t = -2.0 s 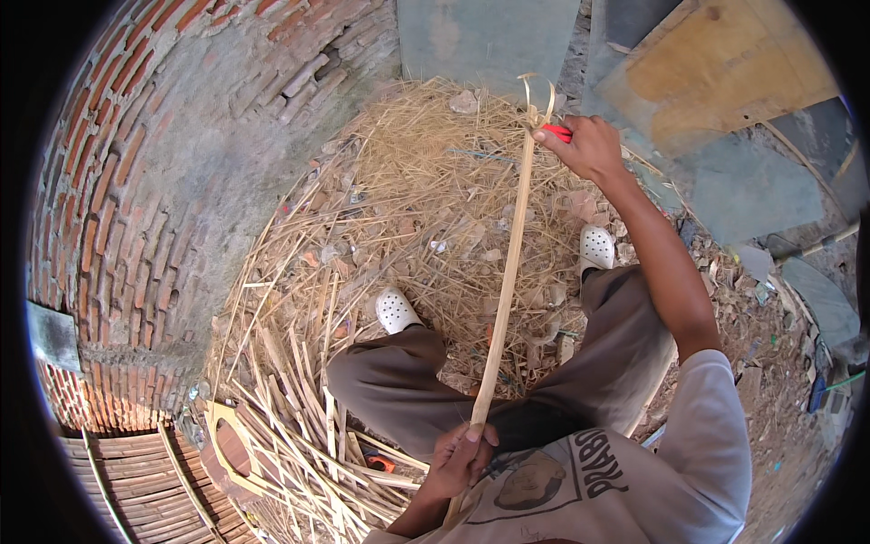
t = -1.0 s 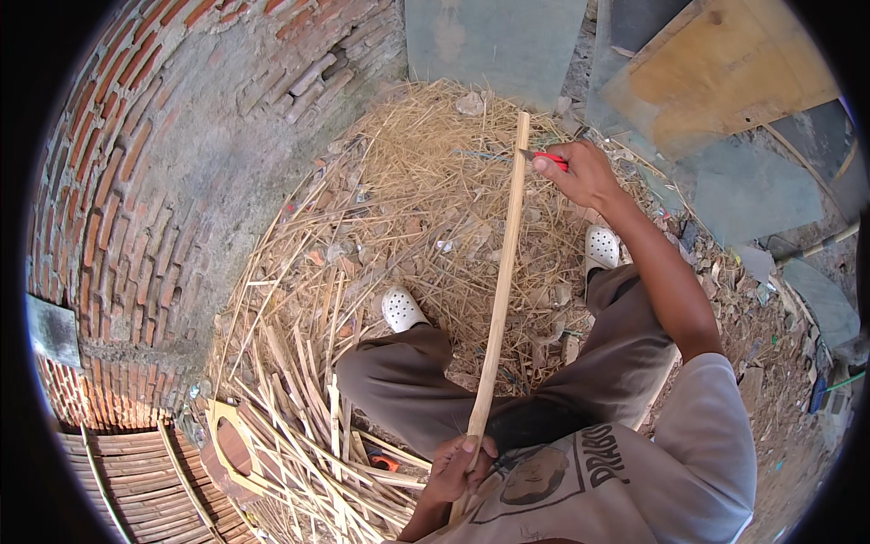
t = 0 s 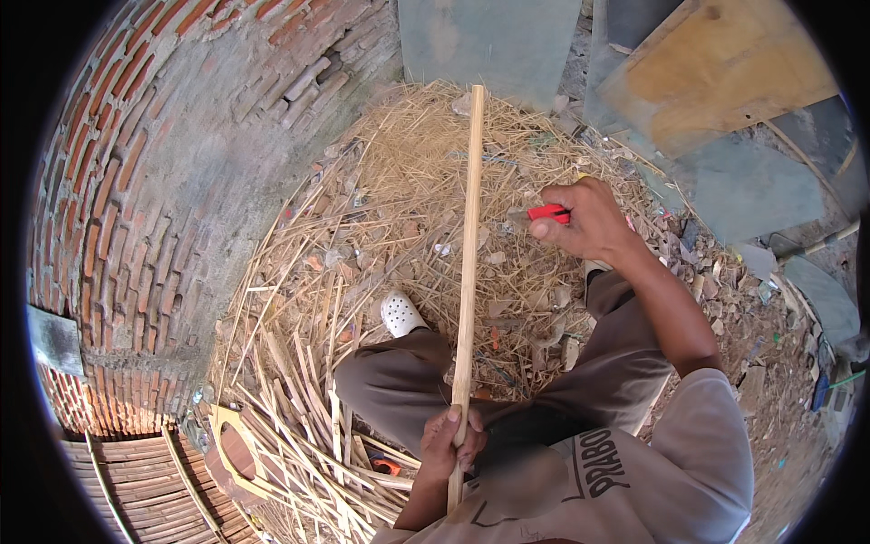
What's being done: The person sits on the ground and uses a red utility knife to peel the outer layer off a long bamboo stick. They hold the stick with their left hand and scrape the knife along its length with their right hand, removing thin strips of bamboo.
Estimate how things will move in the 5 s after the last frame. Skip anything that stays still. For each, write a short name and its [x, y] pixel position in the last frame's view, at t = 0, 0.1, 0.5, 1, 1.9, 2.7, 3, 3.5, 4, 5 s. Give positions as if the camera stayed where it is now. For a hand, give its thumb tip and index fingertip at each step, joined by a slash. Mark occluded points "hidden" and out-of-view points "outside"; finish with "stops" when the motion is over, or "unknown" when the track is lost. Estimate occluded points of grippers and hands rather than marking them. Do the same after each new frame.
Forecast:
long bamboo stick: [468, 296] [459, 289] [468, 277] [490, 286] [459, 307] [478, 287] [487, 296] [505, 308] [459, 308] [476, 305]
red utility knife: [546, 214] [510, 286] [495, 295] [525, 191] [541, 205] [506, 274] [520, 221] [553, 138] [557, 180] [507, 231]
left hand: [449, 408]/[478, 424] [442, 380]/[471, 401] [446, 360]/[474, 384] [459, 384]/[489, 409] [441, 396]/[467, 418] [452, 389]/[470, 418] [457, 397]/[475, 426] [464, 424]/[481, 454] [440, 403]/[459, 427] [458, 393]/[472, 418]
right hand: [521, 234]/[559, 224] [496, 308]/[534, 270] [482, 310]/[524, 271] [504, 213]/[549, 201] [520, 222]/[560, 218] [488, 299]/[528, 261] [496, 246]/[538, 216] [528, 150]/[563, 145] [535, 183]/[565, 199] [488, 252]/[531, 231]

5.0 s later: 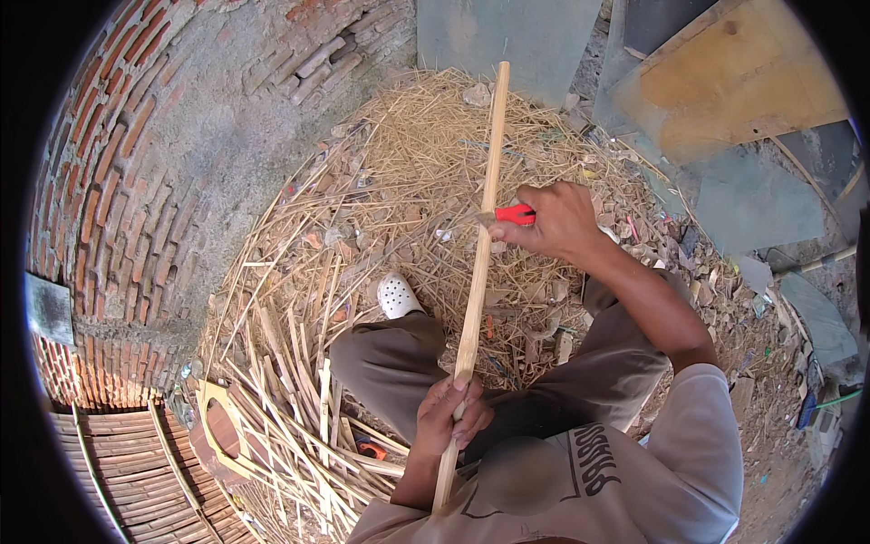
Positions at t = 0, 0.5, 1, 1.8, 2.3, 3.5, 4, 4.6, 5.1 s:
long bamboo stick: [478, 286] [486, 287] [508, 296] [473, 269] [475, 266] [510, 291] [470, 268] [482, 283] [541, 300]
red utility knife: [513, 215] [526, 195] [566, 118] [505, 238] [507, 264] [568, 124] [510, 275] [520, 203] [615, 111]
left hand: [456, 373]/[468, 400] [460, 387]/[471, 412] [469, 410]/[479, 436] [441, 388]/[463, 418] [447, 372]/[467, 401] [474, 406]/[486, 430] [444, 372]/[464, 397] [458, 392]/[473, 414] [487, 423]/[494, 443]
right hand: [493, 235]/[536, 217] [501, 211]/[544, 192] [545, 119]/[576, 131] [481, 278]/[525, 246] [488, 283]/[534, 251] [545, 125]/[578, 132] [497, 281]/[537, 249] [496, 222]/[540, 205] [585, 100]/[606, 131]

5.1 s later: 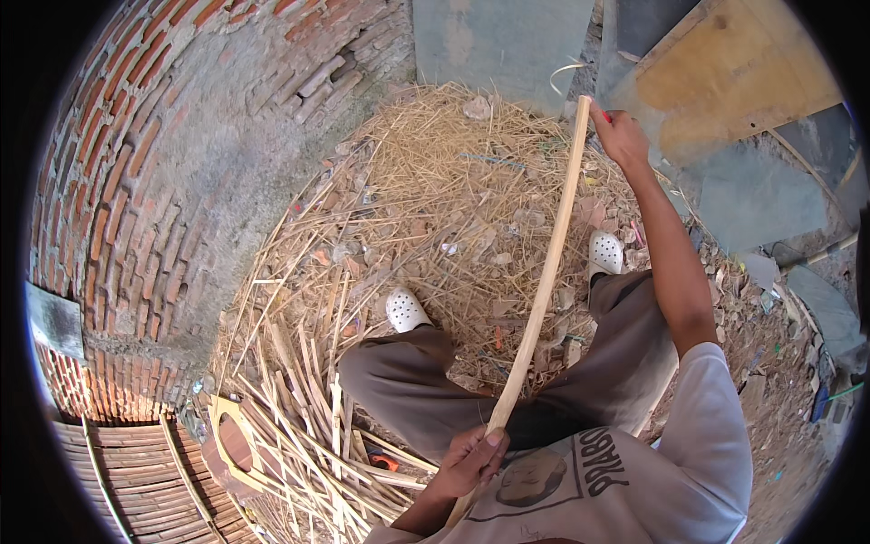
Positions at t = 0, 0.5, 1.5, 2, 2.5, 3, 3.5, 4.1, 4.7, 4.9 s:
long bamboo stick: [540, 310] [476, 285] [525, 307] [471, 271] [487, 282] [482, 280] [489, 288] [536, 290] [524, 291] [528, 292]
red utility knife: [605, 117] [507, 281] [584, 118] [504, 284] [522, 214] [516, 210] [532, 163] [553, 158] [574, 153] [578, 143]
left hand: [491, 432]/[499, 451] [460, 399]/[474, 419] [488, 430]/[499, 449] [450, 393]/[471, 412] [464, 401]/[482, 424] [461, 403]/[480, 427] [464, 415]/[482, 436] [481, 431]/[496, 452] [485, 438]/[496, 455] [488, 440]/[499, 457]
right hand: [574, 109]/[598, 138] [492, 319]/[530, 268] [561, 110]/[586, 136] [489, 293]/[530, 260] [499, 242]/[542, 212] [494, 239]/[538, 198] [506, 179]/[549, 165] [573, 120]/[594, 158] [547, 165]/[581, 164] [551, 155]/[584, 154]

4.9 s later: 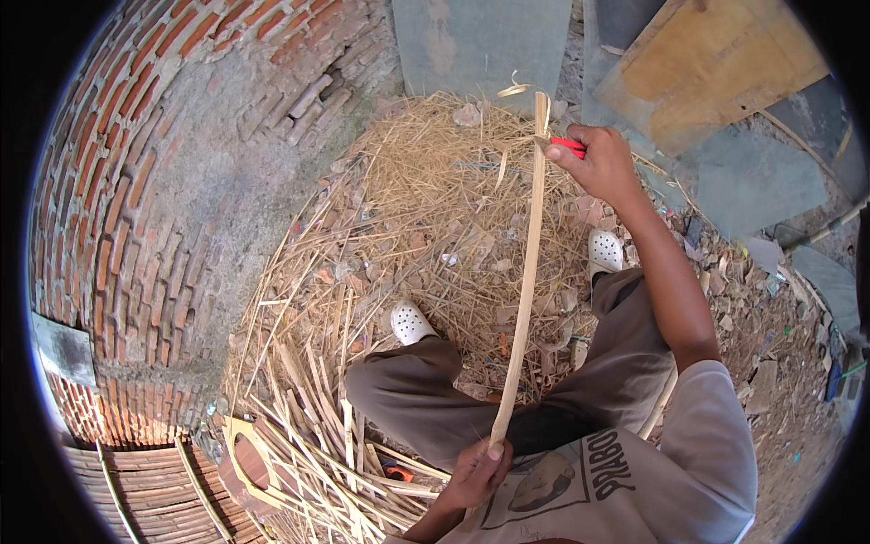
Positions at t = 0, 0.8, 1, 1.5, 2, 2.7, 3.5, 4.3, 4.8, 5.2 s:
long bamboo stick: [526, 299] [478, 301] [468, 287] [476, 296] [468, 297] [492, 311] [465, 302] [470, 305] [492, 311] [563, 310]
red utility knife: [567, 146] [519, 235] [492, 298] [502, 224] [494, 251] [517, 194] [496, 262] [495, 260] [521, 165] [595, 117]
left hand: [492, 448]/[504, 464] [463, 400]/[482, 418] [454, 382]/[477, 401] [461, 386]/[481, 403] [467, 388]/[476, 407] [479, 414]/[483, 432] [454, 390]/[476, 408] [460, 396]/[480, 410] [474, 418]/[489, 437] [492, 446]/[504, 465]
right hand: [540, 160]/[574, 155] [503, 250]/[545, 238] [481, 311]/[521, 272] [479, 265]/[527, 239] [479, 263]/[526, 232] [492, 220]/[535, 204] [480, 307]/[522, 268] [481, 290]/[523, 249] [502, 175]/[544, 167] [568, 110]/[594, 139]

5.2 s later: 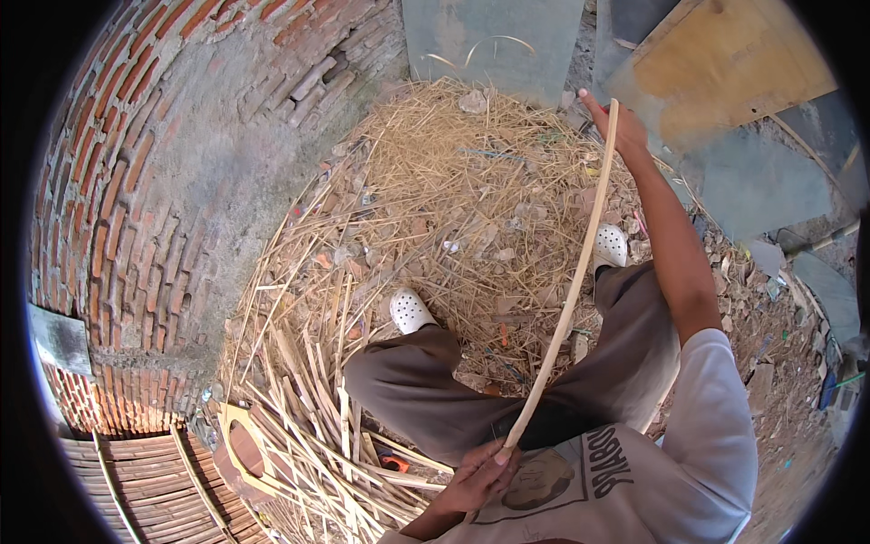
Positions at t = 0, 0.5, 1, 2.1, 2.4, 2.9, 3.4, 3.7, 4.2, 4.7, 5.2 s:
long bamboo stick: [571, 305] [472, 284] [477, 294] [478, 290] [475, 298] [473, 308] [472, 311] [504, 321] [474, 304] [474, 296] [490, 303]
red utility knife: [606, 110] [497, 293] [506, 248] [499, 302] [493, 316] [503, 241] [503, 240] [548, 141] [523, 233] [494, 307] [522, 191]
left hand: [496, 443]/[506, 462] [454, 379]/[478, 399] [464, 390]/[482, 405] [456, 385]/[481, 401] [469, 392]/[480, 403] [475, 393]/[473, 396] [474, 398]/[474, 403] [493, 421]/[490, 428] [464, 393]/[482, 403] [471, 392]/[480, 402] [477, 401]/[483, 410]
right hand: [580, 101]/[604, 132] [487, 305]/[529, 265] [490, 282]/[535, 249] [491, 308]/[534, 272] [483, 335]/[529, 293] [481, 278]/[527, 252] [485, 259]/[527, 229] [526, 147]/[565, 153] [509, 251]/[555, 240] [485, 318]/[526, 277] [495, 224]/[540, 210]

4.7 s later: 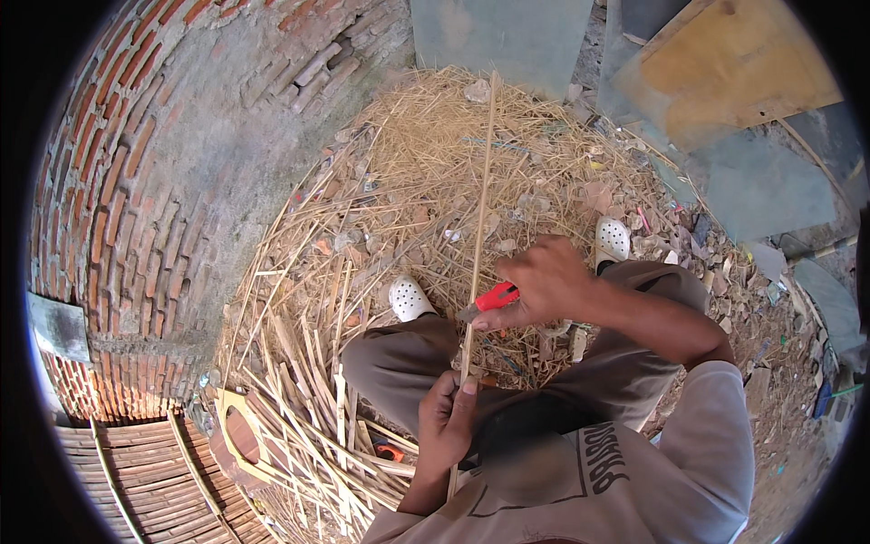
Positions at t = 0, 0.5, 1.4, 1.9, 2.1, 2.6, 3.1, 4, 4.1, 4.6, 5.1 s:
long bamboo stick: [474, 286] [490, 293] [479, 295] [501, 313] [477, 287] [471, 288] [473, 289] [508, 306] [483, 289] [484, 273] [507, 295]
red utility knife: [495, 298] [526, 181] [504, 265] [595, 127] [508, 294] [505, 244] [497, 277] [596, 123] [544, 199] [509, 279] [550, 146]
left hand: [468, 383]/[477, 394] [474, 392]/[480, 402] [474, 400]/[476, 409] [477, 417]/[490, 428] [459, 385]/[479, 397] [457, 386]/[474, 397] [459, 390]/[475, 402] [474, 417]/[495, 429] [460, 395]/[484, 408] [463, 388]/[486, 399] [475, 410]/[493, 422]
right hand: [485, 309]/[528, 268] [498, 213]/[545, 201] [488, 259]/[532, 240] [567, 124]/[597, 153] [496, 300]/[541, 268] [483, 286]/[529, 253] [483, 297]/[525, 264] [565, 120]/[597, 152] [522, 215]/[562, 213] [493, 286]/[541, 250] [528, 156]/[572, 168]

